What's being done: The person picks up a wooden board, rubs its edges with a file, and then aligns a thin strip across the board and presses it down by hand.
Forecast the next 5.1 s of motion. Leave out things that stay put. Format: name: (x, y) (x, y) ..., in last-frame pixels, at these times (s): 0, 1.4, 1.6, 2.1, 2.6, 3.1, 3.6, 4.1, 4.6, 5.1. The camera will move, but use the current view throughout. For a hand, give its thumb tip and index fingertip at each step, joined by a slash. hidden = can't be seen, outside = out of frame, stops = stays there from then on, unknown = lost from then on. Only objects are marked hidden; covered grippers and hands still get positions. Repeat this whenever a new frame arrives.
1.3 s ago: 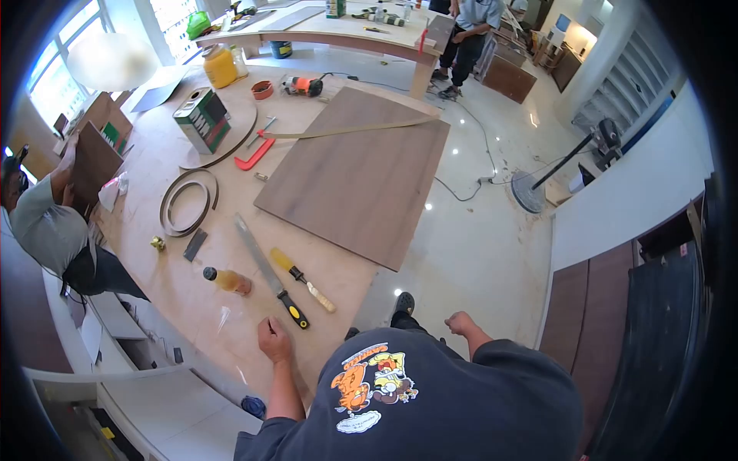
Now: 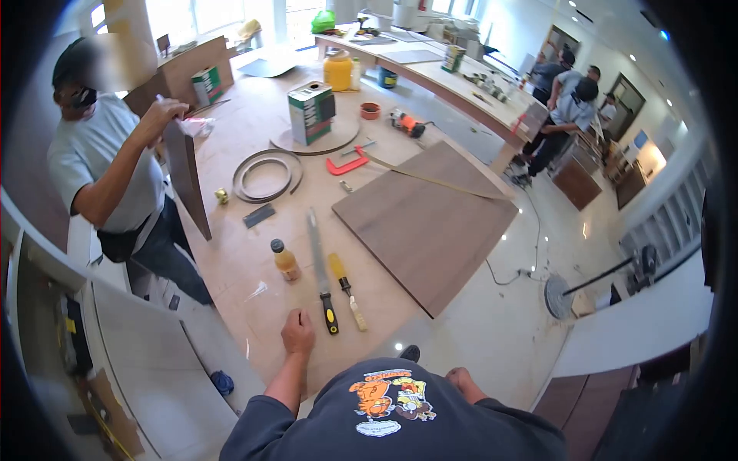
left hand: (305, 312)/(303, 312) (307, 314)/(304, 322) (307, 313)/(305, 321) (308, 314)/(305, 322) (307, 314)/(304, 321) (308, 314)/(304, 322) (307, 314)/(304, 322) (306, 314)/(303, 322) (305, 314)/(302, 322) (248, 274)/(253, 274)
right hand: (445, 381)/(447, 379) (442, 372)/(445, 375) (443, 372)/(444, 375) (440, 373)/(444, 377) (438, 372)/(442, 373) (439, 371)/(441, 371) (437, 369)/(440, 370) (439, 369)/(441, 370) (438, 363)/(442, 372) (439, 370)/(445, 374)

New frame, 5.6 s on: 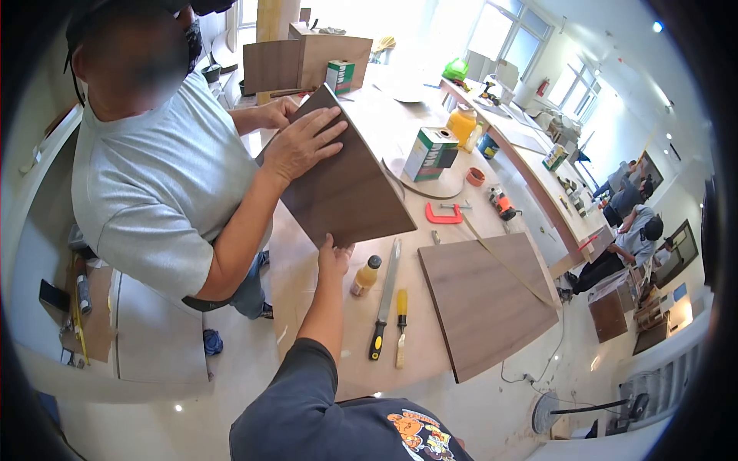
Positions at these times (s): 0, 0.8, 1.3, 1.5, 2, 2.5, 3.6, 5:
small square wooden board: (336, 176) (336, 176) (347, 183) (391, 212) (516, 308) (555, 334) (544, 335) (554, 339)
left hand: (327, 234)/(337, 233) (320, 231)/(329, 222) (312, 244)/(324, 238) (328, 260)/(340, 252) (397, 262)/(391, 242) (456, 276)/(451, 257) (463, 274)/(459, 263) (466, 281)/(466, 269)
right hand: (442, 430)/(445, 437) (450, 429)/(452, 433) (470, 374)/(469, 379) (485, 304)/(472, 282) (521, 343)/(504, 334) (531, 369)/(521, 367) (518, 373)/(517, 362) (519, 375)/(518, 366)

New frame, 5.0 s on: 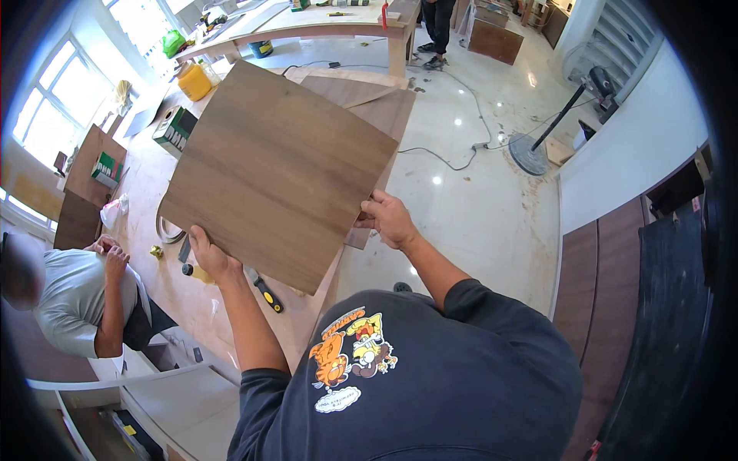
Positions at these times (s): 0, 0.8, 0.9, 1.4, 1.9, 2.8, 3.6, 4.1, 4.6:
small square wooden board: (277, 173) (279, 167) (278, 165) (273, 163) (272, 165) (277, 178) (252, 192) (263, 189) (268, 187)
left hand: (194, 226)/(195, 212) (190, 230)/(192, 216) (188, 232)/(189, 216) (184, 236)/(186, 219) (185, 238)/(184, 222) (193, 249)/(195, 232) (185, 252)/(188, 242) (189, 243)/(191, 230) (190, 234)/(194, 221)
right hand: (363, 204)/(355, 196) (384, 189)/(373, 195) (384, 190)/(374, 197) (386, 191)/(377, 199) (387, 193)/(378, 198) (402, 171)/(378, 186) (361, 209)/(353, 196) (364, 228)/(352, 206) (367, 236)/(351, 209)

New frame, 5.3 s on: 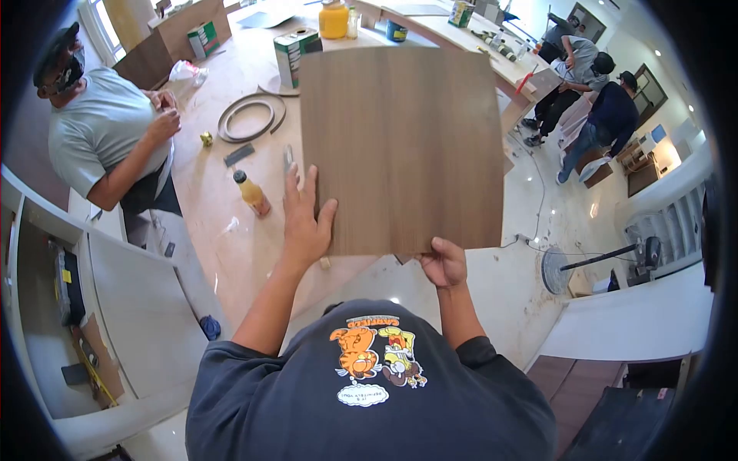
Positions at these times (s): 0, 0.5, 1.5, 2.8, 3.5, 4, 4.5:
small square wooden board: (401, 150) (406, 145) (406, 152) (412, 138) (414, 139) (407, 137) (417, 118)
left hand: (329, 202)/(312, 169) (352, 258)/(342, 221) (347, 249)/(341, 217) (372, 259)/(374, 213) (326, 242)/(324, 204) (378, 216)/(382, 216) (384, 200)/(389, 187)
right hand: (440, 241)/(427, 218) (435, 223)/(422, 203) (435, 223)/(423, 207) (433, 219)/(419, 200) (436, 217)/(422, 199) (425, 217)/(408, 200) (461, 208)/(446, 184)

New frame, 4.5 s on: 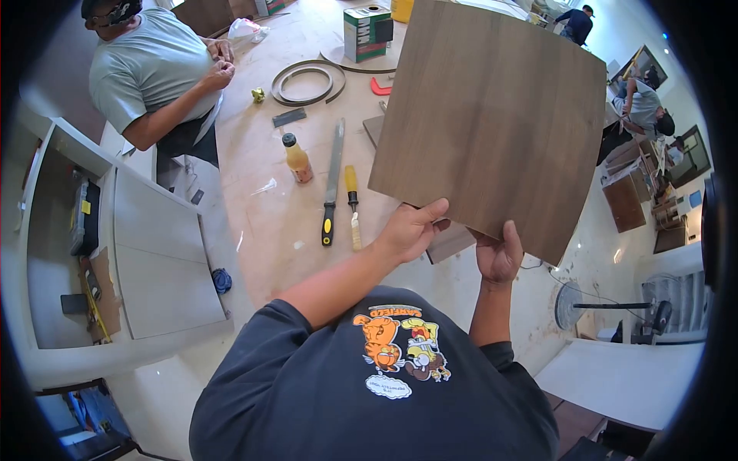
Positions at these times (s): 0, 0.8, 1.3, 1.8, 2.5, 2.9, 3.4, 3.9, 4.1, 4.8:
small square wooden board: (490, 124) (518, 168) (520, 158) (513, 135) (524, 142) (526, 140) (527, 139) (532, 137) (530, 136) (532, 143)
metal file with black and yellow handle: (333, 183) (335, 176) (372, 190) (434, 210) (468, 195) (460, 200) (477, 188) (466, 187) (479, 187) (331, 209)
left hand: (440, 199)/(446, 187) (336, 181)/(330, 181) (364, 234)/(353, 203) (405, 255)/(413, 225) (427, 246)/(437, 217) (427, 247)/(437, 219) (437, 236)/(449, 207) (433, 237)/(444, 206) (442, 237)/(454, 206) (335, 236)/(320, 212)
right hand: (511, 226)/(502, 198) (518, 250)/(509, 231) (509, 222)/(506, 203) (501, 208)/(494, 186) (500, 215)/(498, 192) (506, 215)/(505, 193) (501, 216)/(501, 193) (509, 215)/(509, 192) (507, 217)/(506, 192) (510, 226)/(509, 201)

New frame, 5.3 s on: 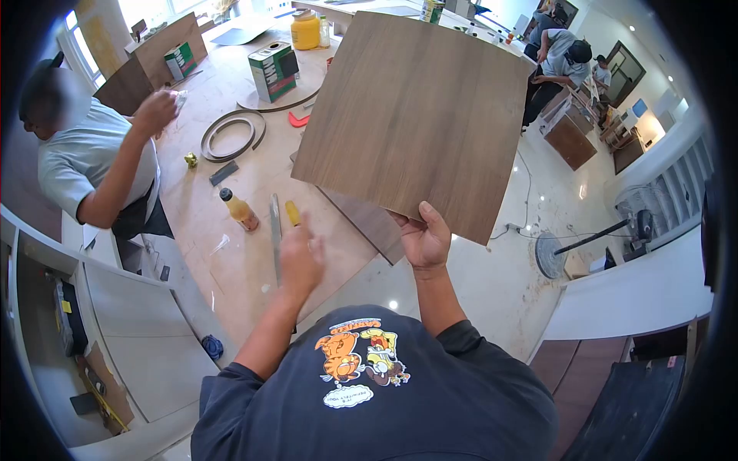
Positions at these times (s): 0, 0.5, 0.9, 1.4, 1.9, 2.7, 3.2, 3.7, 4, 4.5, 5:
small square wooden board: (415, 122) (416, 122) (416, 123) (413, 122) (417, 120) (426, 117) (428, 117) (475, 121) (488, 124) (407, 92) (275, 83)
left hand: (319, 240)/(305, 212) (389, 260)/(391, 234) (389, 215)/(385, 224) (379, 214)/(379, 225) (385, 219)/(381, 224) (385, 222)/(383, 223) (388, 220)/(389, 224) (414, 210)/(414, 220) (449, 209)/(445, 218) (380, 207)/(391, 217) (285, 239)/(294, 238)
right hand: (428, 204)/(420, 181) (427, 204)/(421, 181) (424, 211)/(415, 190) (429, 210)/(419, 186) (423, 214)/(415, 190) (422, 216)/(424, 188) (426, 215)/(424, 191) (456, 217)/(449, 204) (470, 211)/(461, 201) (443, 170)/(425, 153) (318, 142)/(300, 134)

